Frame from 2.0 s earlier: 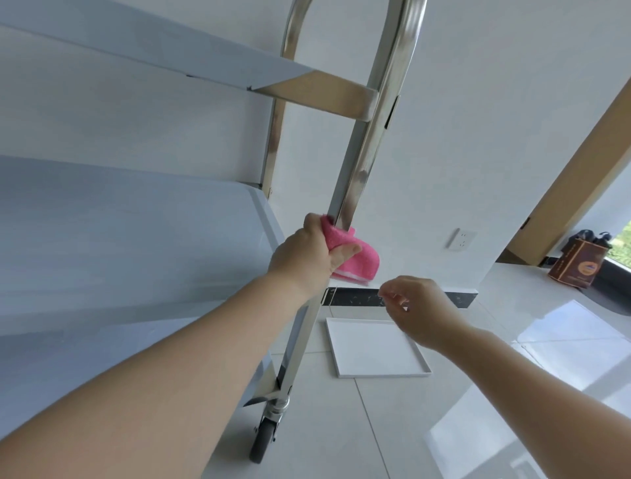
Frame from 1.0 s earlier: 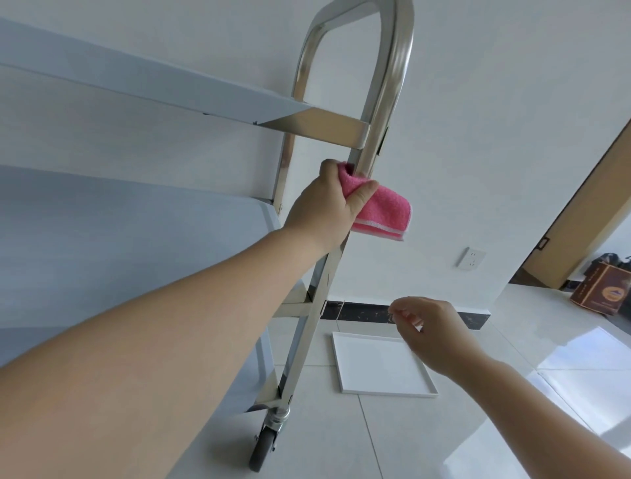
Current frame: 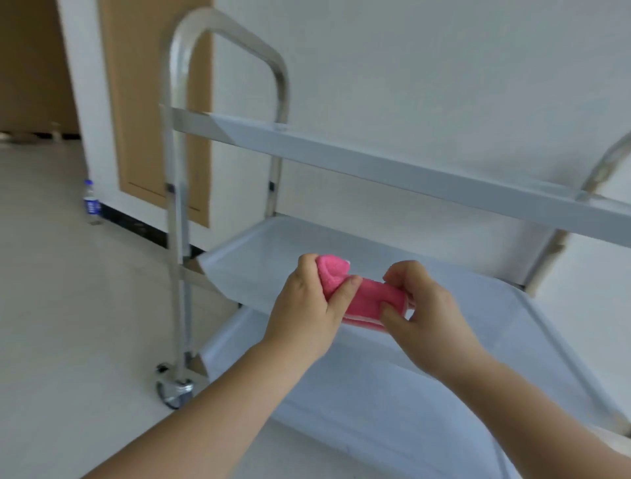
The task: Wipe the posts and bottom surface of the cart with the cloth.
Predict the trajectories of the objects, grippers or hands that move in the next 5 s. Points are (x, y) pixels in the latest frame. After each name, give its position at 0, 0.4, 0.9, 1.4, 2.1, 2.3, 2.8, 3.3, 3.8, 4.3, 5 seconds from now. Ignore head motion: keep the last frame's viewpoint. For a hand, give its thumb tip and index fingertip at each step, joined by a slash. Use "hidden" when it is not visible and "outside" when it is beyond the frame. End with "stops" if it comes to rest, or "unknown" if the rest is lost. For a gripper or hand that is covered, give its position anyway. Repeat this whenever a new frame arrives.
pink cloth: (361, 295) (194, 228) (189, 154) (197, 150) (199, 253) (198, 249) (179, 228) (193, 202) (180, 257) (240, 325) (387, 467)
left hand: (357, 279)/(336, 263) (188, 210)/(164, 195) (195, 142)/(139, 113) (199, 139)/(177, 142) (197, 248)/(178, 237) (197, 242)/(183, 236) (173, 213)/(158, 206) (179, 185)/(179, 172) (168, 244)/(166, 240) (229, 306)/(240, 296) (354, 450)/(359, 457)
right hand: (388, 306)/(385, 288) (235, 234)/(219, 231) (227, 170)/(206, 154) (245, 197)/(223, 187) (249, 243)/(227, 236) (251, 250)/(227, 243) (245, 254)/(219, 253) (249, 256)/(221, 254) (232, 268)/(213, 264) (257, 345)/(233, 294) (431, 455)/(419, 463)

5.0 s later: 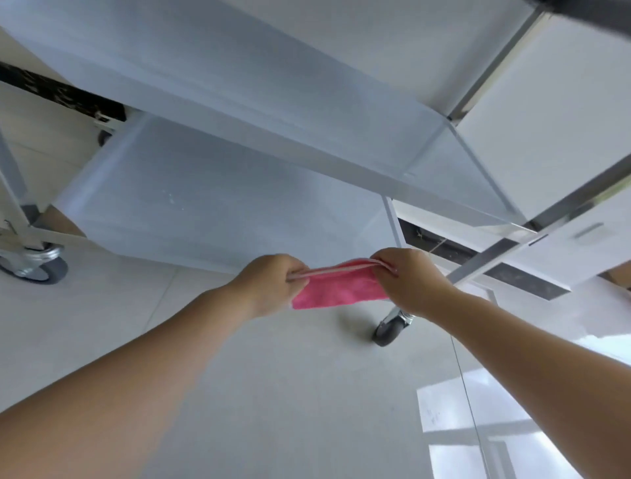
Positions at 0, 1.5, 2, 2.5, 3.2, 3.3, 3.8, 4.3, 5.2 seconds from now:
pink cloth: (340, 284) (385, 273) (382, 231) (377, 204) (372, 272) (367, 275) (361, 246) (359, 200) (331, 255)
left hand: (305, 277)/(310, 282) (326, 247)/(326, 245) (324, 248)/(324, 248) (328, 248)/(325, 250) (329, 247)/(325, 247) (328, 247)/(324, 244) (294, 241)/(292, 239) (290, 243)/(284, 249) (289, 244)/(284, 239)
right hand: (382, 266)/(371, 275) (378, 273)/(366, 253) (370, 224)/(367, 210) (366, 197)/(364, 186) (358, 268)/(351, 247) (356, 275)/(347, 254) (351, 241)/(341, 224) (348, 194)/(345, 181) (317, 252)/(310, 230)

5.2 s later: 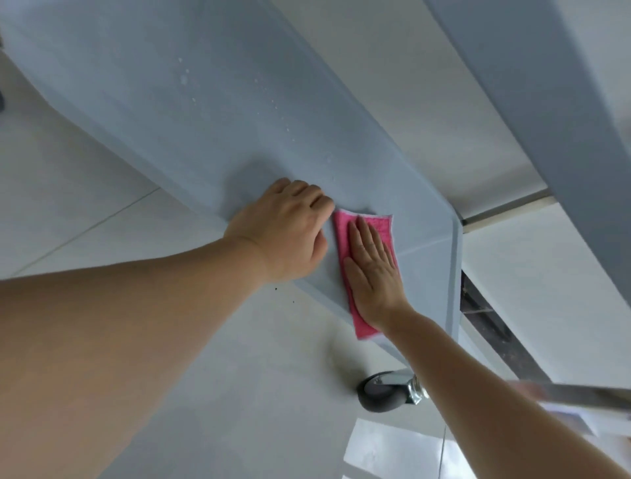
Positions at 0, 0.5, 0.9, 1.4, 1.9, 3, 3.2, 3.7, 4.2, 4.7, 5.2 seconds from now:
pink cloth: (366, 270) (344, 273) (351, 206) (373, 161) (355, 154) (252, 166) (280, 130) (336, 95) (251, 102) (176, 116) (213, 64)
left hand: (320, 227)/(315, 215) (242, 162)/(249, 162) (190, 119)/(195, 112) (179, 111)/(186, 106) (179, 107)/(191, 113) (117, 115)/(134, 97) (115, 111)/(137, 97) (64, 98)/(99, 83) (70, 109)/(100, 89) (22, 88)/(46, 61) (7, 66)/(31, 54)
right hand: (350, 257)/(354, 221) (331, 262)/(332, 223) (338, 191)/(341, 161) (360, 147)/(367, 124) (341, 137)/(346, 117) (243, 173)/(232, 128) (265, 131)/(262, 98) (320, 122)/(324, 88) (235, 102)/(235, 65) (150, 109)/(149, 63) (185, 58)/(187, 24)

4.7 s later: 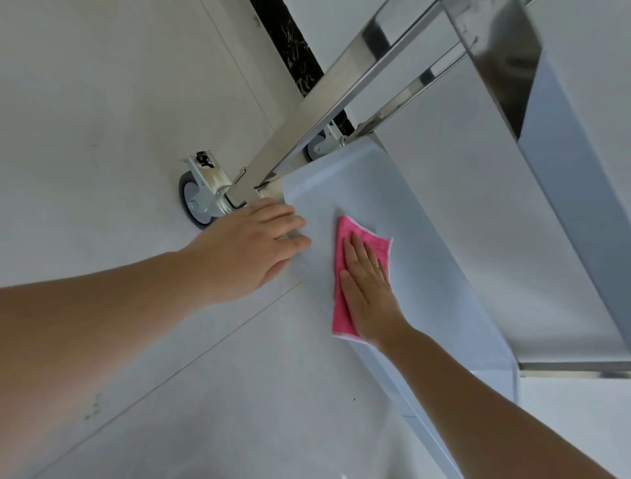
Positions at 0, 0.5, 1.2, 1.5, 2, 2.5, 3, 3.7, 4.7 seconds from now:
pink cloth: (359, 278) (374, 231) (390, 174) (378, 164) (344, 190) (310, 238) (277, 216) (316, 293) (242, 246)
left hand: (284, 255)/(299, 238) (283, 242)/(296, 236) (285, 244)/(296, 229) (284, 246)/(296, 232) (275, 247)/(291, 233) (202, 271)/(205, 265) (177, 260)/(190, 254) (285, 260)/(283, 259) (230, 232)/(215, 235)
right hand: (345, 272)/(346, 237) (359, 226)/(360, 200) (371, 187)/(378, 158) (360, 182)/(366, 146) (325, 202)/(331, 163) (290, 242)/(287, 197) (270, 251)/(245, 212) (303, 311)/(313, 257) (352, 373)/(345, 352)

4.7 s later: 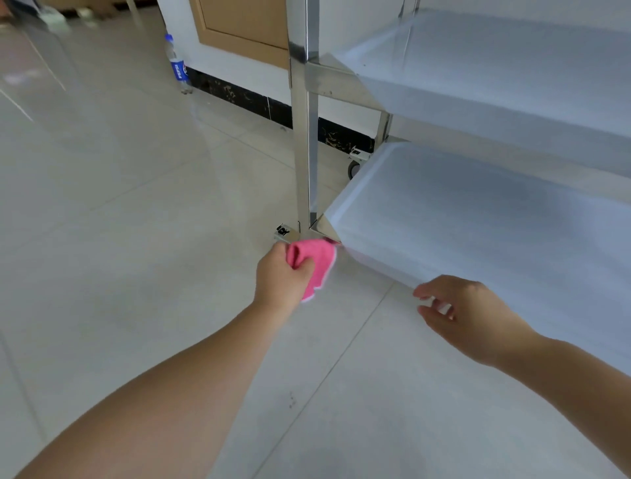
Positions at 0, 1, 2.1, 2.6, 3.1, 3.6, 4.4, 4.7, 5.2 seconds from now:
pink cloth: (314, 263) (366, 266) (536, 351) outside outside outside outside outside outside
left hand: (304, 258)/(295, 263) (378, 282)/(358, 262) (578, 380)/(550, 356) unknown
right hand: (424, 308)/(412, 297) (606, 380)/(586, 371) outside outside outside outside outside outside outside

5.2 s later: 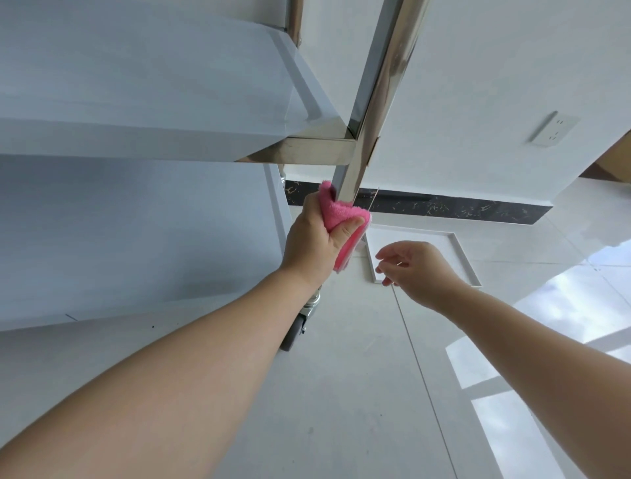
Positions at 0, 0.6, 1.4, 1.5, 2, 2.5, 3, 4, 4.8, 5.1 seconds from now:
pink cloth: (343, 222) (322, 262) (300, 210) (259, 213) outside hidden outside outside outside hidden
left hand: (361, 214)/(334, 191) (338, 270)/(323, 257) (326, 203)/(292, 183) (283, 208)/(250, 184) outside unknown
right hand: (386, 265)/(376, 261) (377, 290)/(370, 290) (338, 278)/(329, 277) (311, 271)/(300, 265) (40, 292)/(20, 290) outside outside outside outside unknown

